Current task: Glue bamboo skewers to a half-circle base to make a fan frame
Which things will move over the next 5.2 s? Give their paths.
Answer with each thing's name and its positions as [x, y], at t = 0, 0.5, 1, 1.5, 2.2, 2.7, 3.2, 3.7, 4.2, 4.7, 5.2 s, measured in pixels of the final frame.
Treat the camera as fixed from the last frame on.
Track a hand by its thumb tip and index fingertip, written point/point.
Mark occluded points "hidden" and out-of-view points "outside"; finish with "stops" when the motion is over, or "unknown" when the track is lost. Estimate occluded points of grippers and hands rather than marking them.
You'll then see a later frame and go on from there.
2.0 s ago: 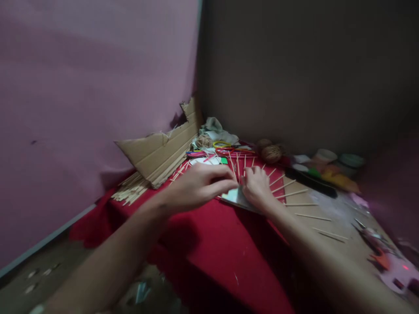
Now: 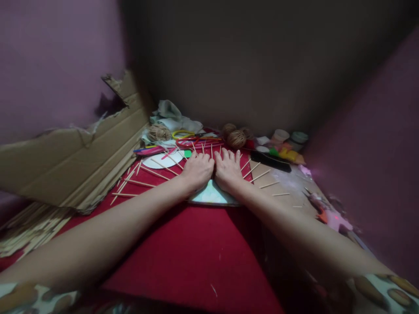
half-circle fan frame with bamboo skewers: [213, 188] [213, 189] [213, 187] [224, 185] [254, 160] [243, 162] [240, 165] [241, 166] [243, 177] [244, 177] [246, 174]
left hand: [211, 165]/[210, 165] [214, 173]/[214, 171] [210, 172]/[212, 167] [210, 201]/[219, 181] [231, 212]/[228, 215] [218, 175]/[219, 170] [209, 173]/[214, 168] [218, 177]/[220, 173] [227, 193]/[224, 190] [225, 192]/[224, 189] [223, 180]/[223, 184]
right hand: [218, 163]/[216, 153] [218, 169]/[216, 157] [238, 183]/[229, 179] [243, 211]/[236, 209] [276, 177]/[274, 164] [262, 194]/[264, 173] [258, 201]/[260, 172] [264, 195]/[259, 177] [260, 199]/[256, 193] [263, 199]/[257, 190] [261, 193]/[257, 183]

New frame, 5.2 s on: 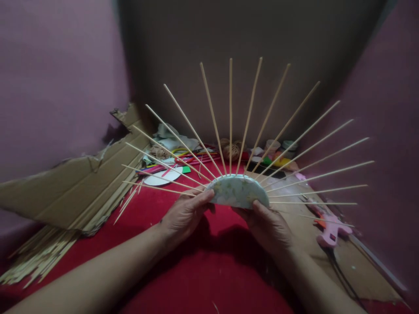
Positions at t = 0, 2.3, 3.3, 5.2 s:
half-circle fan frame with bamboo skewers: [237, 185] [246, 184] [243, 185] [228, 201]
right hand: [252, 201]/[249, 193] [258, 197]/[254, 184] [258, 198]/[254, 186] [241, 210]/[239, 203]

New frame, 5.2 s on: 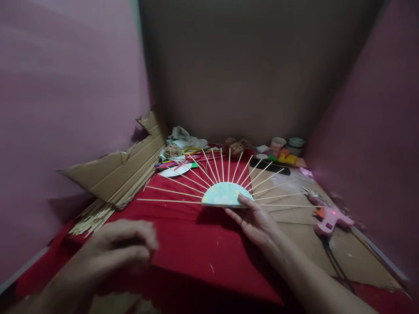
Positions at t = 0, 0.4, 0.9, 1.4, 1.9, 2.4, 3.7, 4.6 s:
half-circle fan frame with bamboo skewers: [227, 189] [234, 189] [228, 195] [224, 191] [222, 191] [216, 191] [208, 187] [201, 193]
left hand: [145, 250]/[147, 258] [225, 215]/[236, 191] [225, 218]/[228, 193] [223, 217]/[224, 188] [225, 224]/[223, 193] [207, 181]/[210, 179] [196, 172]/[199, 165] [198, 173]/[201, 172]
right hand: [237, 196]/[236, 192] [236, 194]/[233, 191] [237, 207]/[227, 205] [215, 223]/[225, 191] [211, 225]/[223, 193] [212, 225]/[223, 193] [192, 194]/[194, 177] [202, 176]/[198, 173]

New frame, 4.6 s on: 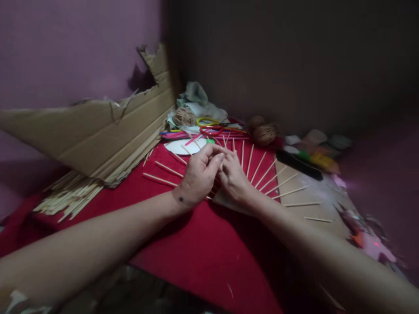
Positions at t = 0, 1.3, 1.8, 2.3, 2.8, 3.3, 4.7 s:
half-circle fan frame with bamboo skewers: [228, 188] [244, 195] [245, 192] [245, 190] [245, 188] [256, 193] [256, 193]
left hand: [226, 159]/[231, 159] [250, 168]/[246, 164] [243, 173]/[244, 169] [243, 175]/[242, 172] [238, 178]/[241, 176] [252, 173]/[253, 155] [259, 181]/[255, 158]
right hand: [225, 161]/[217, 155] [248, 165]/[250, 150] [250, 171]/[249, 155] [248, 173]/[246, 160] [247, 181]/[244, 164] [259, 176]/[254, 172] [256, 179]/[254, 186]

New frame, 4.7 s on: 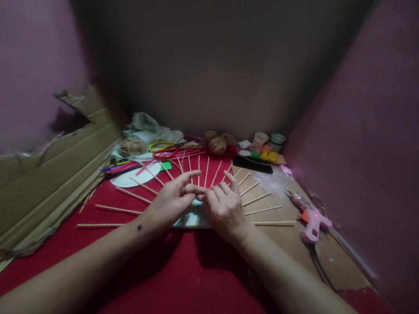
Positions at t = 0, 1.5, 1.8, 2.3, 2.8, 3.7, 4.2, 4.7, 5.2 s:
half-circle fan frame with bamboo skewers: [196, 209] [196, 209] [196, 209] [204, 210] [203, 210] [207, 202] [231, 179] [222, 177] [225, 174]
left hand: [203, 196]/[202, 173] [202, 187]/[199, 175] [203, 195]/[203, 199] [194, 233]/[204, 194] [193, 230]/[204, 201] [187, 218]/[202, 192] [217, 243]/[214, 250] [203, 186]/[201, 180] [205, 209]/[209, 194]
right hand: [201, 194]/[205, 201] [218, 186]/[217, 192] [225, 183]/[223, 188] [233, 186]/[236, 189] [229, 189]/[231, 194] [211, 214]/[199, 207] [240, 193]/[239, 176] [239, 190]/[238, 181] [247, 183]/[247, 178]

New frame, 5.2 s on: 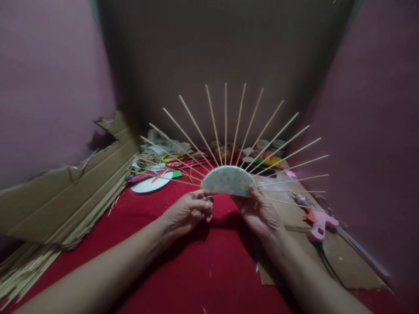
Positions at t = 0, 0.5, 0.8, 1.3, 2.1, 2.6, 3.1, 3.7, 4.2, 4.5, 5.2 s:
half-circle fan frame with bamboo skewers: [228, 176] [228, 176] [226, 178] [222, 181] [220, 185] [220, 183] [219, 183] [223, 181] [223, 183] [220, 180] [219, 180]
left hand: [214, 208]/[216, 195] [216, 209]/[222, 199] [213, 217]/[220, 204] [217, 197]/[216, 204] [216, 197]/[214, 200] [213, 194]/[215, 194] [212, 196]/[215, 196] [212, 196]/[209, 201] [212, 196]/[208, 201] [209, 192]/[205, 195] [208, 190]/[203, 194]
right hand: [249, 184]/[249, 180] [248, 184]/[248, 180] [246, 186]/[247, 183] [242, 188]/[241, 182] [234, 193]/[223, 189] [231, 194]/[223, 191] [228, 196]/[224, 189] [233, 193]/[233, 188] [233, 194]/[233, 189] [242, 189]/[236, 186] [228, 198]/[223, 201]

